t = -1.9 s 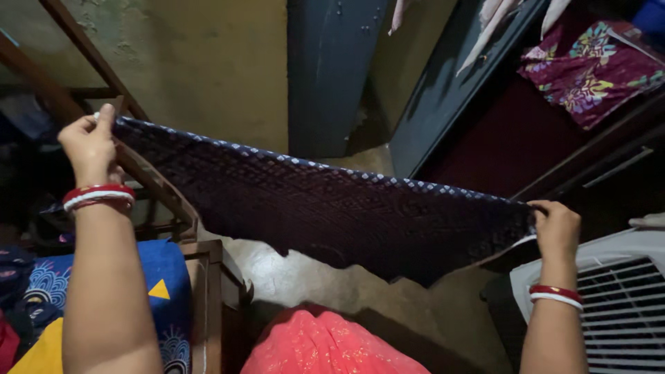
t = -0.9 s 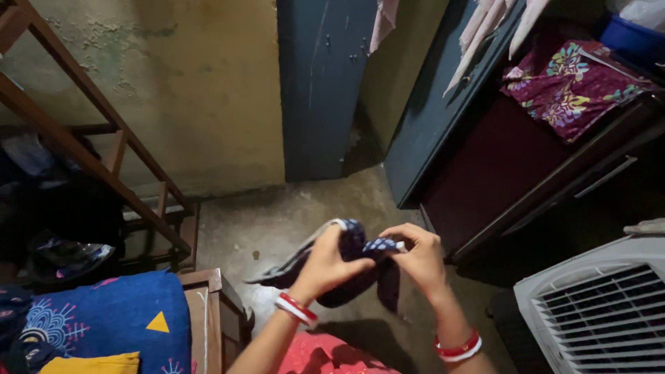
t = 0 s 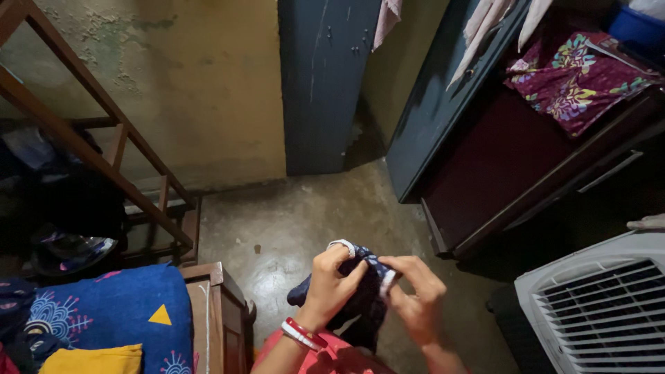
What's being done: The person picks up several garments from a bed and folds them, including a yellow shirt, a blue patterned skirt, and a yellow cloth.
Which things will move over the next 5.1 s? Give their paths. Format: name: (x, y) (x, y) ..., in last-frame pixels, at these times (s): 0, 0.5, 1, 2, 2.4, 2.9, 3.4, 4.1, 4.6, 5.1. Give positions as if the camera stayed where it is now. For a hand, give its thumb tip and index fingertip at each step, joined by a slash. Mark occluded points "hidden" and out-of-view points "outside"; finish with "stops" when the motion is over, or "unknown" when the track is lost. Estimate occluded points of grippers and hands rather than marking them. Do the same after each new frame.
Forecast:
navy blue patterned skirt: (359, 291) (339, 263) (332, 243) (348, 252) (362, 253) (361, 284) (354, 288) (353, 263) (321, 254) (330, 233)
left hand: (363, 260)/(355, 257) (151, 219)/(155, 220) (75, 222)/(73, 218) (166, 197)/(161, 197) (343, 234)/(341, 225) (364, 253)/(365, 238) (361, 250)/(359, 241) (343, 225)/(344, 215) (275, 196)/(271, 186) (221, 191)/(219, 190)
right hand: (387, 275)/(387, 254) (534, 232)/(527, 224) (577, 230)/(568, 222) (527, 209)/(538, 207) (392, 232)/(400, 217) (374, 243)/(378, 221) (392, 245)/(384, 223) (395, 264)/(394, 243) (407, 278)/(403, 264) (450, 206)/(452, 186)

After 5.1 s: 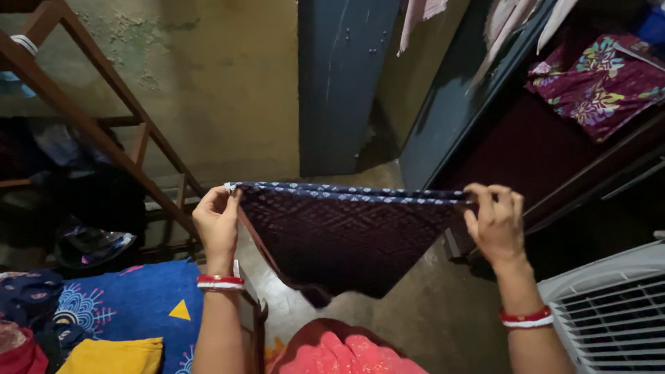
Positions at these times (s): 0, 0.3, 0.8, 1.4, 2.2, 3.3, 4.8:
navy blue patterned skirt: (343, 234) (351, 220) (329, 231) (260, 307) outside outside outside
left hand: (239, 190)/(237, 189) (248, 184)/(244, 189) (218, 201)/(208, 185) outside outside outside outside
right hand: (464, 212)/(466, 191) (478, 198)/(474, 178) (462, 194)/(459, 182) (376, 186)/(373, 182) outside outside outside

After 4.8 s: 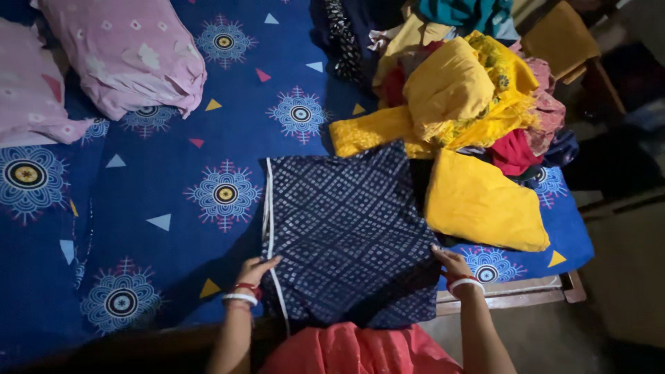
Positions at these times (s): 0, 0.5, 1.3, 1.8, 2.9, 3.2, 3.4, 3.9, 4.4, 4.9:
navy blue patterned skirt: (348, 237) (343, 249) (300, 172) (308, 231) (316, 246) (316, 249) (316, 248) (325, 232) (326, 224) (328, 230)
left hand: (280, 259)/(281, 261) (233, 209)/(232, 205) (221, 212)/(212, 205) (255, 278)/(248, 277) (253, 290)/(248, 300) (249, 285)/(239, 282) (254, 255)/(245, 245) (285, 208)/(283, 190) (280, 210)/(291, 198) (285, 218)/(282, 201)
right hand: (435, 247)/(430, 253) (482, 211)/(474, 217) (430, 207)/(433, 201) (398, 262)/(400, 266) (403, 277)/(405, 286) (399, 274)/(409, 274) (398, 252)/(402, 249) (382, 208)/(388, 204) (391, 214)/(390, 210) (384, 212)/(388, 209)

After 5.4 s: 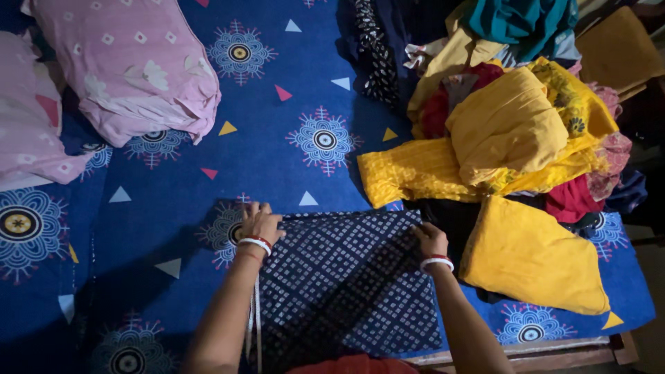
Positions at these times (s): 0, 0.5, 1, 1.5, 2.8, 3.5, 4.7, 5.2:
navy blue patterned skirt: (346, 286) (346, 275) (346, 275) (346, 275) outside outside outside outside
left hand: (284, 235)/(281, 221) (353, 282)/(343, 253) (315, 290)/(300, 261) (291, 301)/(269, 279) outside outside outside outside
right hand: (415, 228)/(418, 225) (366, 274)/(374, 251) (397, 284)/(423, 261) (415, 290)/(437, 275) (463, 362)/(467, 341) outside outside outside

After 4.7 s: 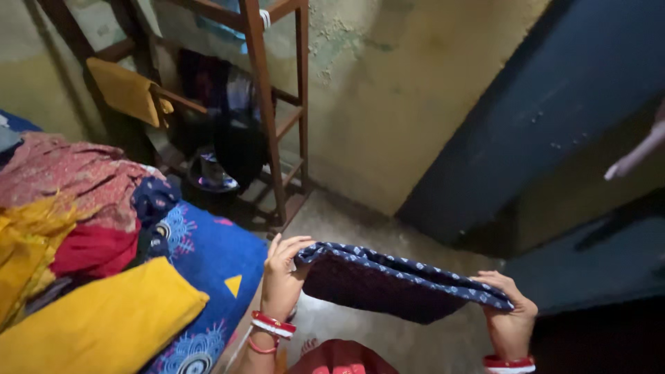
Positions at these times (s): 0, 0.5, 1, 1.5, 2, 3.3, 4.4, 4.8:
navy blue patterned skirt: (395, 283) (348, 172) (303, 136) (272, 112) (246, 104) (173, 66) (207, 103) (206, 98)
left hand: (315, 258)/(313, 243) (275, 166)/(272, 155) (235, 133)/(228, 128) (210, 103)/(200, 98) (176, 85)/(167, 78) (116, 17)/(111, 10) (166, 51)/(164, 43) (162, 59)/(155, 54)
right hand: (471, 290)/(476, 277) (406, 166)/(406, 155) (354, 107)/(347, 98) (320, 84)/(313, 76) (289, 72)/(282, 68) (207, 58)/(209, 61) (235, 86)/(243, 94) (229, 84)/(233, 86)

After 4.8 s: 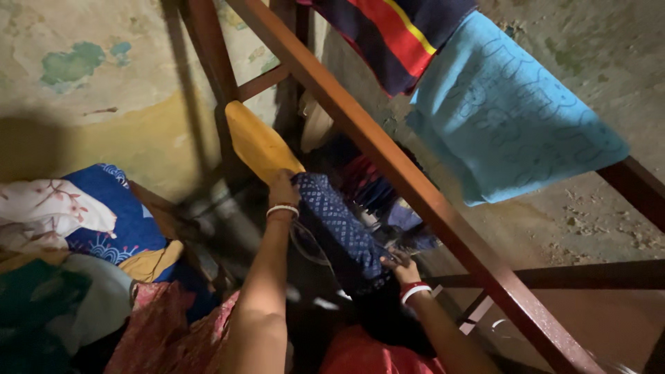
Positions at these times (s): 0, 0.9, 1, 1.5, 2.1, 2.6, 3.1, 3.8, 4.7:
navy blue patterned skirt: (338, 234) (345, 233) (340, 235) (340, 231) (343, 238) (308, 233) stops
left hand: (297, 184)/(290, 175) (307, 177)/(302, 171) (305, 176)/(301, 171) (302, 178)/(298, 170) (304, 185)/(297, 173) (361, 251)/(334, 226) (363, 289)/(335, 264) outside outside
right hand: (382, 256)/(387, 247) (399, 253)/(402, 244) (390, 257)/(397, 244) (384, 290)/(398, 249) (393, 305)/(403, 268) (389, 314)/(400, 276) (376, 333)/(389, 291) outside outside

